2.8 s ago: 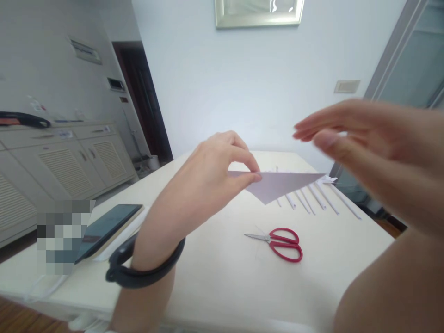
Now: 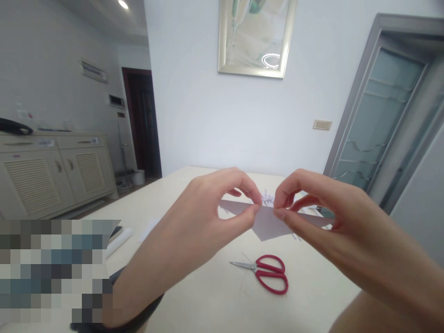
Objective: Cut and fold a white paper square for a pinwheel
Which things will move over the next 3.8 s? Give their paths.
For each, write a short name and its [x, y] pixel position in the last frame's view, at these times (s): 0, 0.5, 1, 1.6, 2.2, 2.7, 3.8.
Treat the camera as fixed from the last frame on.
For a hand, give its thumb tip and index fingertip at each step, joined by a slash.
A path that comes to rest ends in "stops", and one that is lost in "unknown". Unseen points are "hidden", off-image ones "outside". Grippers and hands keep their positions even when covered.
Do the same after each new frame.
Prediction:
white paper square: [267, 220] [267, 223] [266, 224] [240, 203] [256, 206] [255, 206] [247, 195]
left hand: [249, 204]/[258, 207] [257, 209]/[263, 211] [258, 206]/[265, 212] [231, 191]/[236, 194] [250, 195]/[254, 200] [249, 195]/[254, 201] [236, 184]/[240, 187]
right hand: [286, 210]/[283, 215] [288, 212]/[281, 217] [286, 215]/[277, 223] [303, 198]/[305, 201] [276, 199]/[269, 202] [277, 201]/[269, 203] [302, 192]/[299, 194]

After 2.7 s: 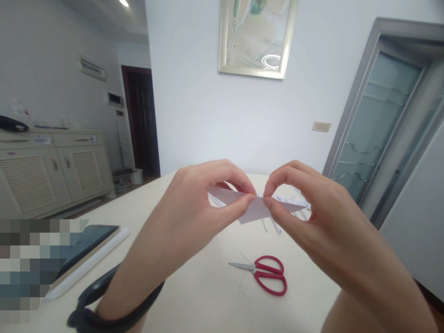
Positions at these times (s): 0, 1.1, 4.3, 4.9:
white paper square: [255, 207] [247, 196] [298, 198] [281, 217]
left hand: [249, 196]/[255, 201] [237, 184]/[241, 187] [258, 234]/[269, 181] [249, 217]/[275, 191]
right hand: [277, 202]/[270, 204] [303, 193]/[300, 195] [316, 193]/[321, 195] [304, 202]/[302, 201]

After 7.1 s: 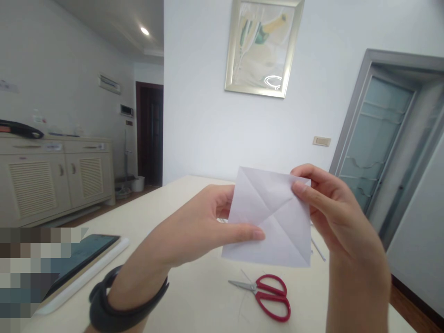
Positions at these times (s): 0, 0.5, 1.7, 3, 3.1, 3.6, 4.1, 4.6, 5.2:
white paper square: [271, 215] [266, 212] [244, 177] [271, 195] [271, 195] [269, 200] stops
left hand: [258, 234]/[281, 202] [257, 220]/[271, 204] [259, 191]/[259, 175] [263, 188]/[278, 202] [270, 198]/[279, 201] [268, 210]/[281, 203] [267, 212]/[280, 206] [268, 213]/[280, 205] [267, 221]/[278, 209]
right hand: [291, 181]/[292, 185] [286, 183]/[285, 186] [254, 198]/[246, 164] [280, 186]/[278, 194] [281, 185]/[279, 194] [273, 195]/[278, 208] [271, 195]/[284, 212] [271, 194]/[287, 210] [272, 195]/[280, 211]

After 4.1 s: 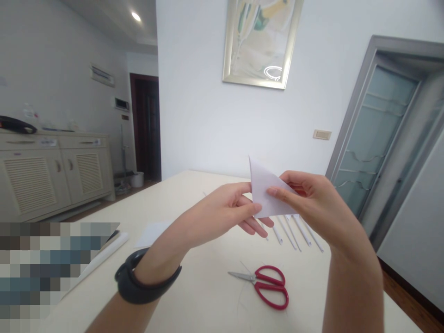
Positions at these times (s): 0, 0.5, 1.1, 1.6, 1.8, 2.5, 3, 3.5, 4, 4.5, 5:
white paper square: [266, 193] [266, 192] [267, 192] [265, 189] [258, 183] [254, 180] [275, 206] [275, 221] [270, 229] [266, 209] [255, 186]
left hand: [265, 204]/[279, 198] [266, 205]/[279, 198] [265, 214]/[276, 202] [260, 210]/[269, 201] [259, 208]/[268, 196] [254, 207]/[261, 202] [257, 220]/[265, 232] [251, 235]/[256, 248] [248, 233]/[251, 247] [248, 224]/[263, 227] [244, 211]/[264, 197]
right hand: [270, 188]/[282, 205] [270, 187]/[285, 203] [270, 188]/[279, 203] [281, 182]/[285, 195] [280, 181]/[282, 192] [282, 179]/[281, 192] [272, 188]/[277, 204] [270, 191]/[273, 210] [268, 184]/[279, 209] [265, 188]/[274, 203] [272, 184]/[271, 194]

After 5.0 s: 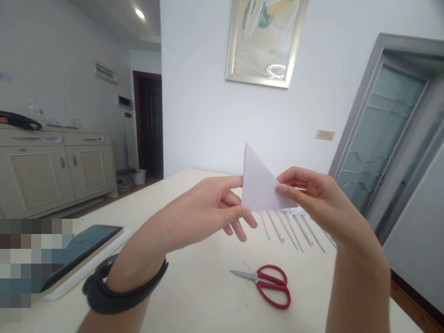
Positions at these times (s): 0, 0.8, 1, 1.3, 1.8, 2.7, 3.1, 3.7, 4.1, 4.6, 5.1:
white paper square: [260, 185] [266, 189] [260, 203] [254, 186] [264, 183] [281, 191] [267, 179] [243, 164] [231, 147] [245, 157] [283, 132]
red-handled scissors: [264, 280] [264, 280] [264, 280] [264, 280] [264, 280] [264, 280] [264, 280] [264, 280] [254, 249] [297, 138] [362, 148]
left hand: [249, 210]/[269, 196] [250, 189]/[253, 153] [262, 185]/[267, 177] [250, 176]/[250, 172] [250, 179]/[251, 162] [260, 197]/[271, 157] [253, 184]/[261, 161] [228, 172]/[237, 145] [212, 158]/[215, 133] [215, 160]/[216, 137] [259, 170]/[262, 173]
right hand: [277, 184]/[276, 193] [283, 185]/[281, 195] [277, 193]/[274, 203] [292, 185]/[280, 203] [295, 179]/[296, 187] [310, 169]/[308, 177] [305, 167]/[290, 182] [271, 282]/[263, 272] [260, 255]/[258, 244] [275, 159]/[280, 149] [307, 148]/[333, 133]

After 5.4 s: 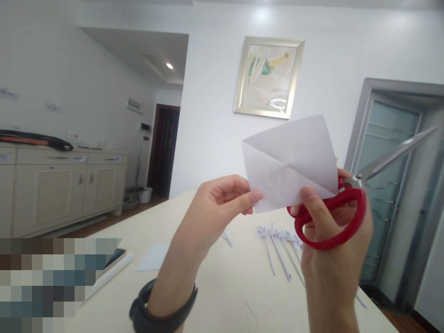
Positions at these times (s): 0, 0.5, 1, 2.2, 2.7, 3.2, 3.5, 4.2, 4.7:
white paper square: [288, 165] [243, 138] [224, 132] [243, 135] [243, 136] [243, 137] [243, 135] [244, 131] [245, 129]
red-handled scissors: [345, 196] [309, 195] hidden hidden hidden hidden hidden hidden hidden
left hand: [263, 191]/[255, 205] [237, 176]/[232, 180] [229, 170]/[228, 190] [246, 180]/[247, 197] [246, 181]/[245, 200] stops
right hand: [306, 185]/[327, 171] [312, 188]/[303, 182] [250, 220]/[241, 223] [245, 227]/[239, 217] [245, 230]/[239, 220] [242, 232]/[241, 231] [246, 229]/[243, 234] [244, 225]/[238, 234] [250, 221]/[240, 236]

